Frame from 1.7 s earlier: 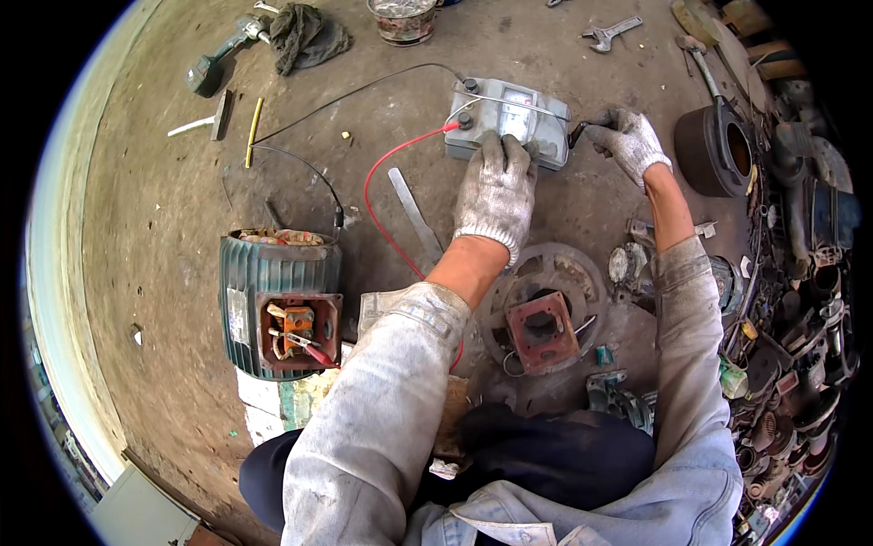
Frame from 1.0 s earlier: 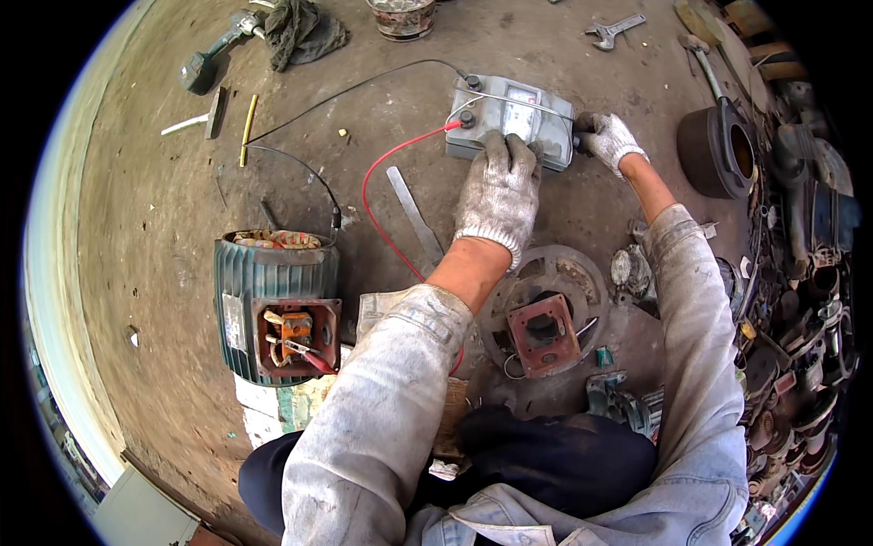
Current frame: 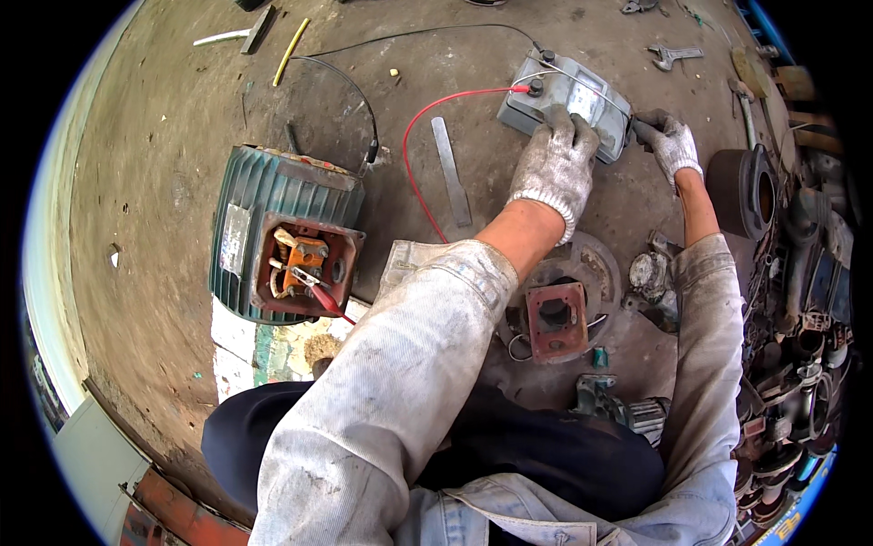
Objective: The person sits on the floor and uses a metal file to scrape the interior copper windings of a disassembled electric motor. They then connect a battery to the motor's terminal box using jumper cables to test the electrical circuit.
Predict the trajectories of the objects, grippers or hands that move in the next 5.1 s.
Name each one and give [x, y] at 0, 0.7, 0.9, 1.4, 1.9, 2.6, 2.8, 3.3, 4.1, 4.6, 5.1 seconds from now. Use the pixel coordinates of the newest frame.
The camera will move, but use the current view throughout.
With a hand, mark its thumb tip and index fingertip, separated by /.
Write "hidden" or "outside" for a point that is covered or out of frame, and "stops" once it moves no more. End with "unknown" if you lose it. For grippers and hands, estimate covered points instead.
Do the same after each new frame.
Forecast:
gray hand-crank insulation tester: [567, 104] [575, 110] [565, 107] [568, 110] [563, 106] [567, 107] [571, 109] [563, 121] stops
red test lead with alligator clip: [321, 292] [321, 292] [321, 292] [321, 292] [321, 292] [321, 292] [321, 292] [321, 292] [319, 287] [334, 272] [374, 254]
left hand: [576, 167]/[585, 133] [580, 157]/[544, 150] [582, 148]/[537, 141] [599, 149]/[544, 141] [598, 150]/[540, 141] [604, 152]/[547, 143] [603, 153]/[541, 145] [597, 237]/[574, 216] [347, 465]/[335, 440] [342, 458]/[327, 431] [274, 257]/[276, 229]
right hand: [639, 127]/[638, 126] [635, 158]/[635, 161] [622, 166]/[622, 165] [616, 173]/[618, 172] [633, 140]/[632, 138] [617, 162]/[615, 157] [633, 174]/[630, 170] [647, 156]/[648, 145] [335, 295]/[342, 256] [343, 278]/[345, 244] [381, 261]/[386, 229]

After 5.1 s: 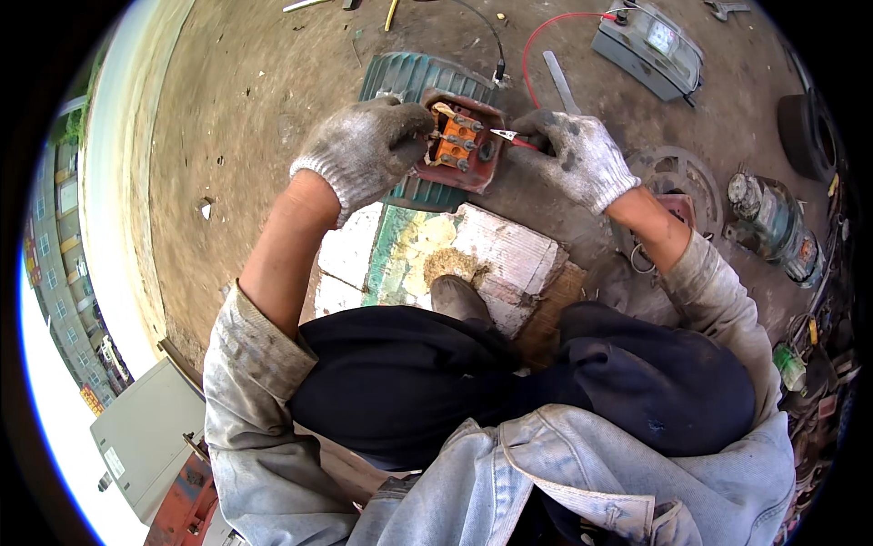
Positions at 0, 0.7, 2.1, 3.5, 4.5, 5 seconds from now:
red test lead with alligator clip: [517, 139] [518, 140] [520, 139] [514, 116] [566, 168] [566, 168]
flat metal file: [561, 82] [561, 82] [561, 82] [561, 82] [561, 82] [549, 111]
left hand: [419, 140]/[418, 121] [425, 133]/[427, 118] [428, 112]/[433, 97] [422, 116]/[428, 105] [415, 102]/[421, 90] [427, 90]/[428, 81]
right hand: [520, 152]/[520, 128] [519, 150]/[522, 127] [523, 147]/[523, 122] [517, 128]/[518, 110] [570, 127]/[584, 111] [587, 124]/[590, 108]

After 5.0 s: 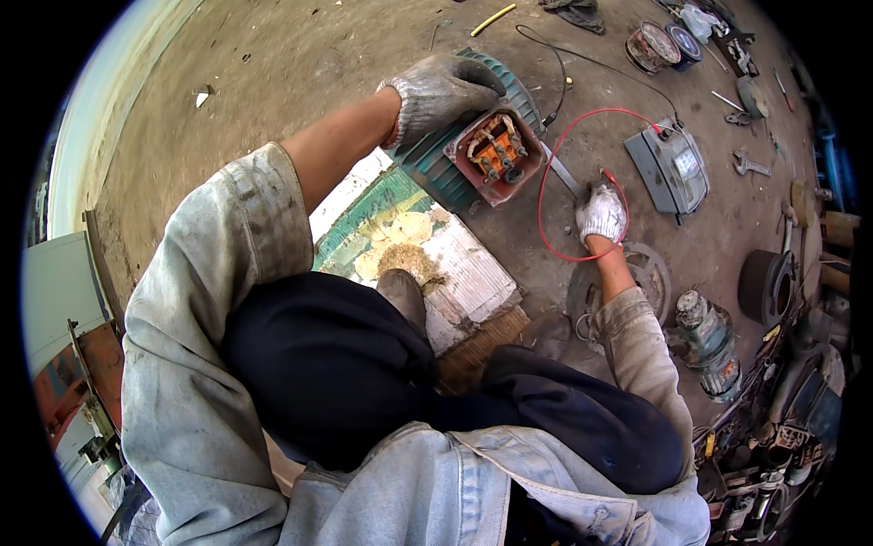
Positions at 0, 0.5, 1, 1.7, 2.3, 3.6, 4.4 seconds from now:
flat metal file: [563, 173] [590, 228] [610, 230] [552, 119] [534, 95] [501, 98] [505, 98]
left hand: [497, 101]/[497, 95] [506, 82]/[503, 75] [550, 241]/[558, 219] [465, 90]/[463, 80] [467, 98]/[466, 87] [469, 105]/[466, 91] [466, 105]/[464, 92]
right hand: [581, 201]/[590, 189] [619, 255]/[615, 243] [650, 270]/[632, 233] [646, 147]/[615, 116] [611, 66]/[581, 55] [589, 66]/[557, 56] [584, 62]/[557, 55]

